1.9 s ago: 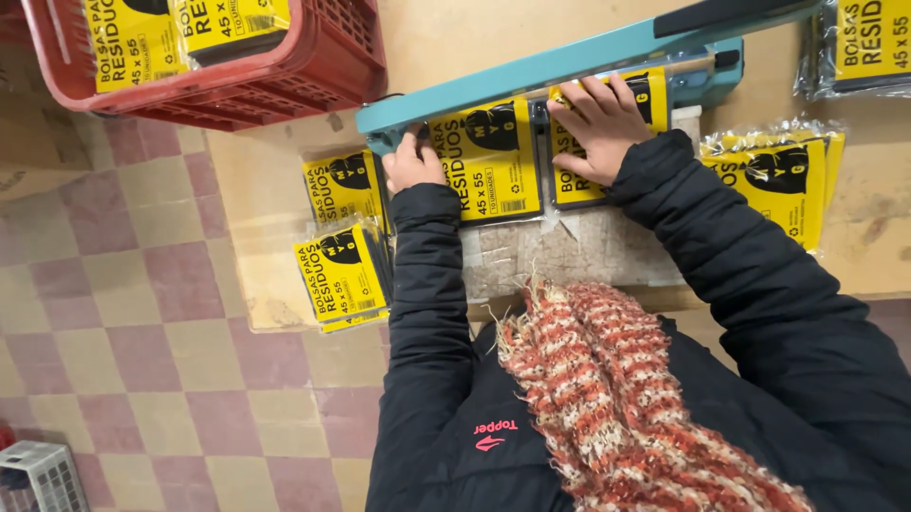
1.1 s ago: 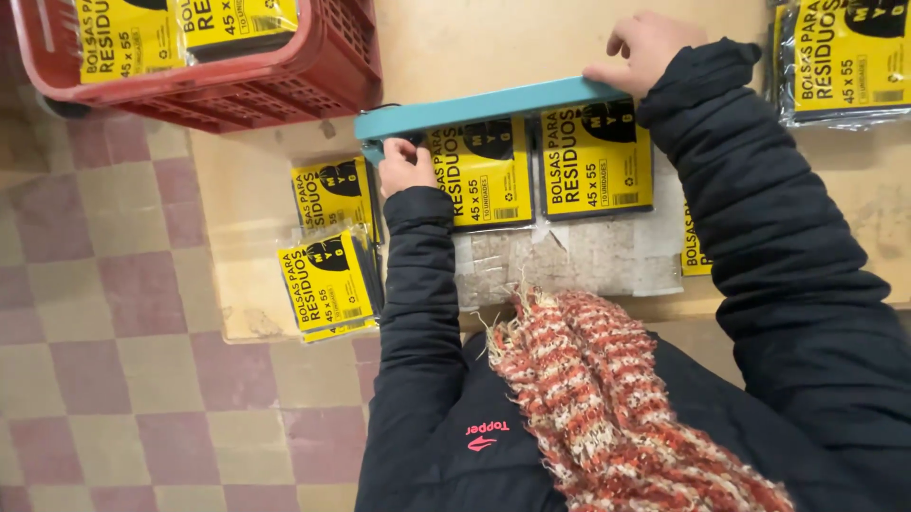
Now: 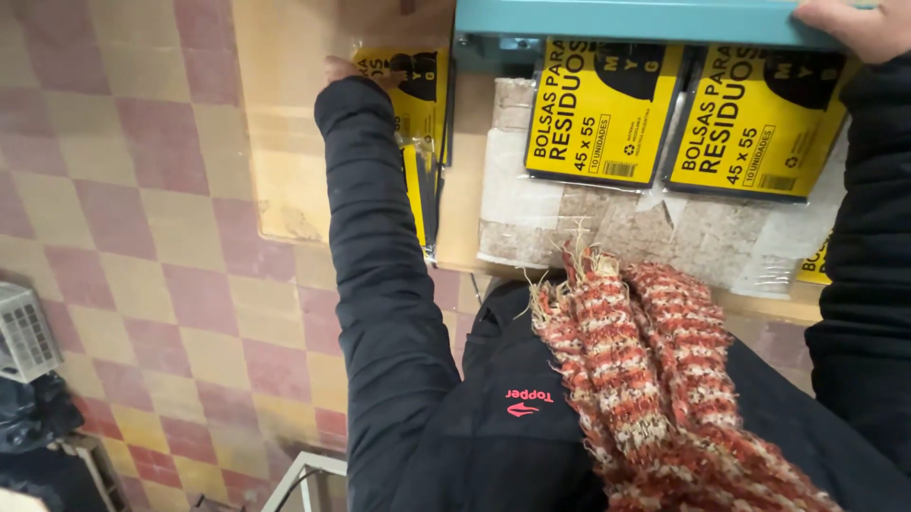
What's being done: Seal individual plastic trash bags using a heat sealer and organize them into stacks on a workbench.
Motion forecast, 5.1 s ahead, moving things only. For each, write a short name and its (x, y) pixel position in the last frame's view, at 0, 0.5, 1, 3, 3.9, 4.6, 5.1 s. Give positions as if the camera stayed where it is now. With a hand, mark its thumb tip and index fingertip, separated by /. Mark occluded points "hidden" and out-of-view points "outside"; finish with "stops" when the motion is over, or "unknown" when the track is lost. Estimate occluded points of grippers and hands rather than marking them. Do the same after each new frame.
teal heat sealer with hinged arm: (669, 20) (675, 24) hidden outside stops
small bunch of yellow trash bag packs: (406, 97) (347, 54) (407, 175) (372, 167) (376, 185) stops
yellow trash bag pack: hidden hidden hidden hidden (377, 176) (616, 237) (581, 219)
yellow trash bag pack: hidden hidden hidden hidden (374, 156) (656, 229) (695, 147)
left hand: (400, 75)/(330, 51) (314, 44)/(293, 16) (349, 142)/(347, 145) (351, 147)/(317, 151) (353, 155)/(334, 143) (557, 182)/(564, 178) (551, 172)/(541, 159)
right hand: (812, 19)/(819, 10) (859, 19)/(855, 12) unknown

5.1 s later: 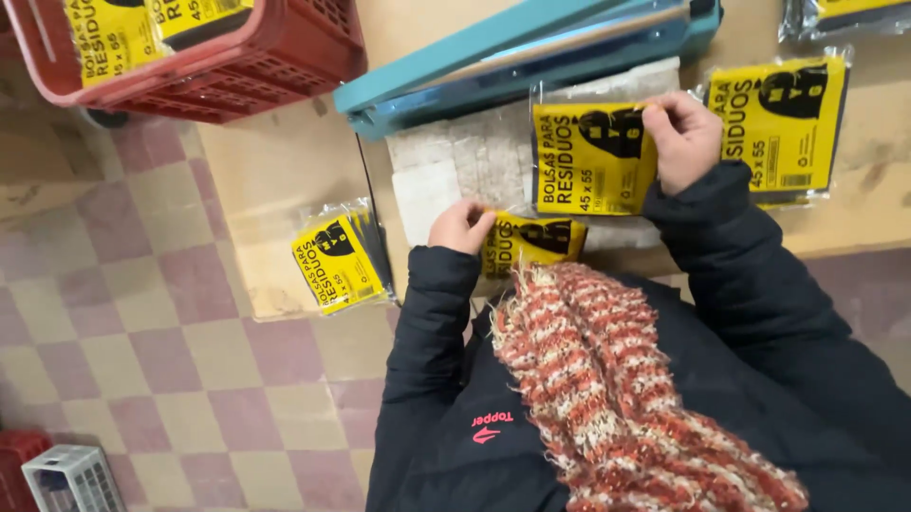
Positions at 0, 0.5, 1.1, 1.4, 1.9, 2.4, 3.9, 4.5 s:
teal heat sealer with hinged arm: (534, 50) (534, 50) (534, 50) (534, 50) (534, 50) (534, 50) (505, 55) (501, 65)
yellow trash bag pack: (530, 245) (477, 217) (473, 145) (478, 144) (475, 140) (473, 138) (461, 140) (469, 149)
yellow trash bag pack: (594, 158) (599, 161) (592, 111) stops
left hand: (489, 213)/(478, 204) (418, 167)/(417, 165) (409, 109)/(398, 125) (412, 118)/(406, 123) (411, 123)/(402, 135) (409, 115)/(399, 131) (571, 174)/(564, 118) (454, 182)/(434, 207)
right hand: (653, 103)/(648, 105) (656, 97)/(654, 105) (647, 23)/(658, 14) (651, 25)/(665, 3) (651, 23)/outside (646, 23)/outside (573, 23)/outside (579, 32)/outside

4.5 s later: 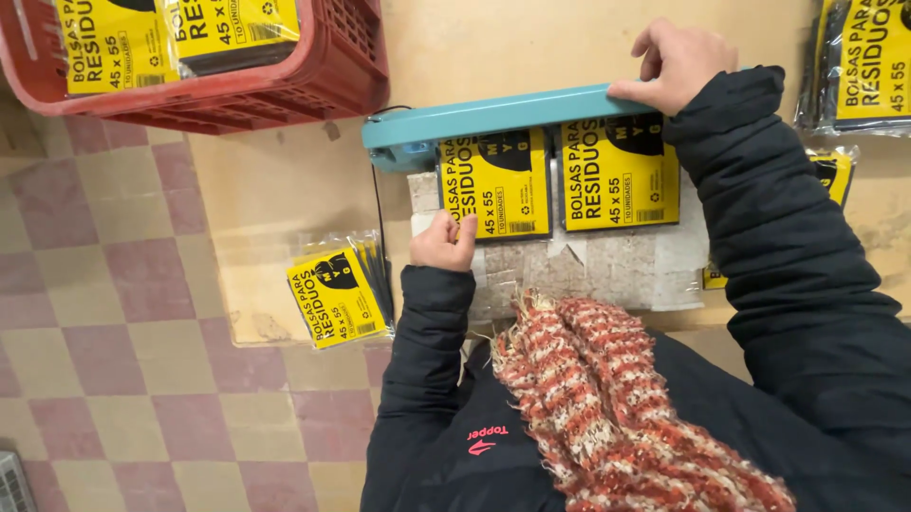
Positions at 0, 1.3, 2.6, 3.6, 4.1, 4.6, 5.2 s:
teal heat sealer with hinged arm: (538, 110) (564, 118) stops
thick stack of yellow trash bag packs: (823, 182) (823, 182) (823, 182) (735, 243) (824, 264) outside outside
yellow trash bag pack: (494, 185) (511, 173) (766, 214) hidden hidden hidden hidden
yellow trash bag pack: (621, 172) (621, 172) (843, 214) hidden hidden hidden hidden
left hand: (476, 216)/(453, 239) (489, 179)/(446, 145) (696, 286)/(686, 278) (676, 276)/(675, 267) (714, 258)/(681, 246) outside outside
right hand: (614, 87)/(646, 55) (728, 52)/(718, 71) (813, 202)/(837, 165) (694, 215)/(688, 184) (817, 255)/(795, 208) outside outside

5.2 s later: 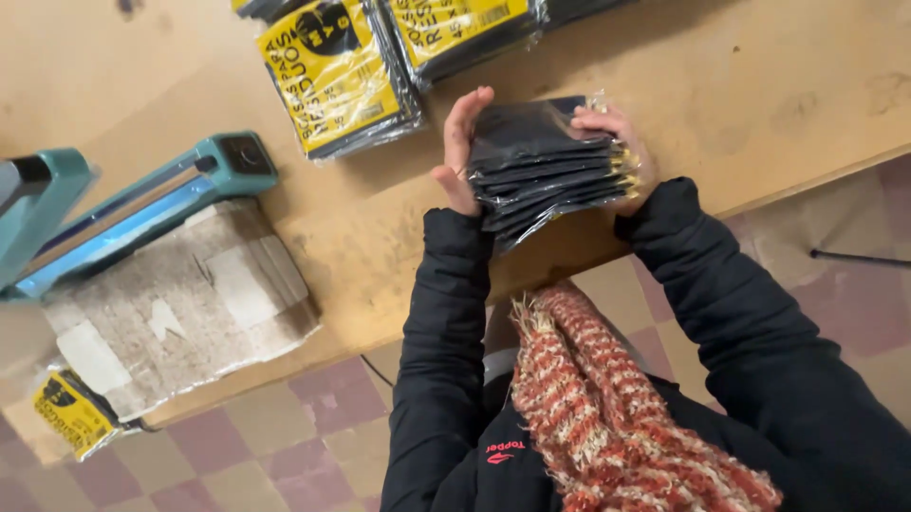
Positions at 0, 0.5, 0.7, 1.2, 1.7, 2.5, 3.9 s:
thick stack of yellow trash bag packs: (548, 168) (533, 161) (531, 162) (664, 137) outside outside hidden
left hand: (436, 178)/(470, 94) (490, 222)/(454, 117) (506, 221)/(459, 116) (637, 175)/(631, 145) (862, 1)/(848, 3) (789, 25)/(793, 8) (96, 377)/(154, 388)
right hand: (569, 169)/(584, 123) (542, 187)/(569, 123) (539, 187)/(544, 143) (679, 139)/(696, 86) outside (767, 43)/(760, 32) (175, 360)/(165, 364)

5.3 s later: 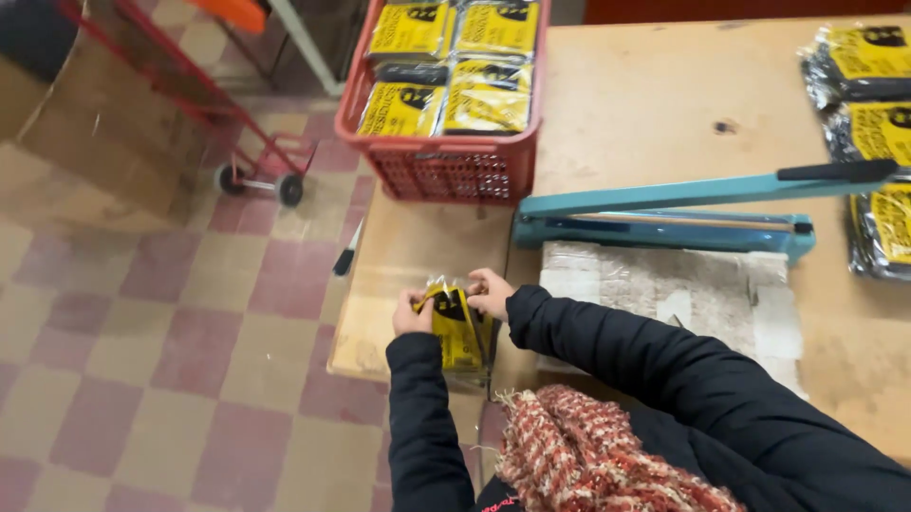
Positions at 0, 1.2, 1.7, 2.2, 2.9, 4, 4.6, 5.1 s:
teal heat sealer with hinged arm: (669, 206) (669, 206) (669, 206) (669, 206) (669, 206) (669, 206) (657, 195) (654, 193)
yellow trash bag pack: (447, 324) (619, 270) (602, 266) (591, 262) (601, 251) (629, 221) (617, 230) (625, 225)
yellow trash bag pack: (458, 316) (717, 267) (708, 266) (708, 261) (709, 261) (734, 235) (727, 243) (741, 239)
left hand: (435, 292)/(422, 291) (590, 223)/(583, 220) (564, 223)/(553, 225) (560, 222)/(553, 224) (566, 210)/(557, 213) (708, 290)/(712, 245) (721, 283)/(726, 244) (669, 248)/(643, 249)
right hand: (473, 294)/(475, 270) (762, 219)/(757, 223) (760, 224)/(759, 219) (753, 226)/(769, 216) (758, 222)/(774, 218) (779, 168)/(800, 165) (719, 178)/(741, 159) (721, 178)/(744, 166)

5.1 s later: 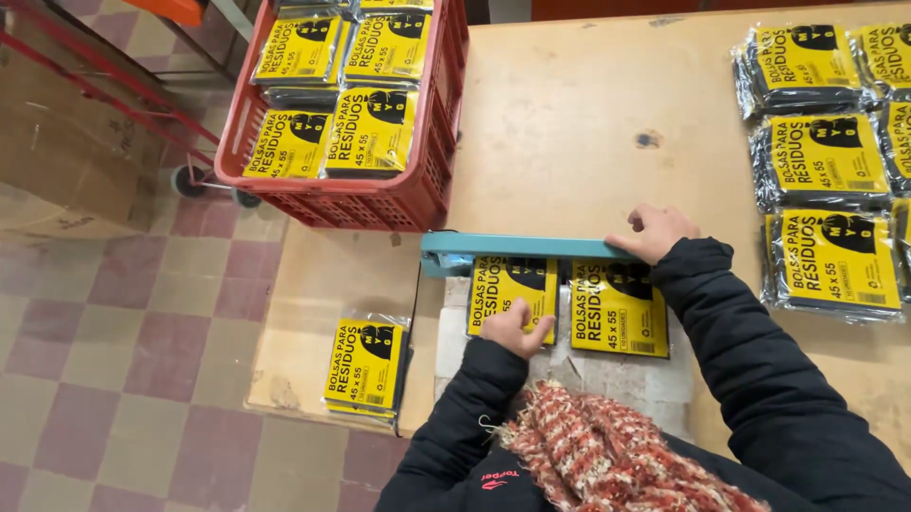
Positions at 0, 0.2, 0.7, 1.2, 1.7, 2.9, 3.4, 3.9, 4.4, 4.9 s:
teal heat sealer with hinged arm: (552, 247) (553, 245) (554, 249) (561, 249) (575, 251) (562, 260) stops
yellow trash bag pack: (512, 296) (514, 297) (521, 298) (525, 299) (541, 297) (536, 319) (662, 339) hidden hidden hidden
yellow trash bag pack: (619, 307) (619, 307) (619, 307) (619, 307) (619, 307) (613, 329) (668, 327) (691, 355) (741, 398) (741, 398)
pair of yellow trash bag packs: hidden hidden hidden hidden hidden (387, 377) (387, 377) (358, 350) (375, 353) (428, 350)
left hand: (554, 322)/(531, 320) (540, 311)/(515, 322) (544, 307)/(524, 310) (540, 313)/(528, 305) (533, 326)/(520, 303) (522, 299)/(511, 283) (484, 310)/(477, 299) (359, 347)/(328, 344) (357, 349)/(349, 338) (401, 340)/(388, 326)
right hand: (609, 240)/(633, 224) (611, 240)/(636, 225) (614, 240)/(637, 230) (617, 241)/(640, 233) (633, 242)/(653, 235) (643, 315)/(652, 292) (754, 353)/(761, 359) (700, 338)/(701, 335) (418, 361)/(415, 342) (483, 321)/(474, 318)

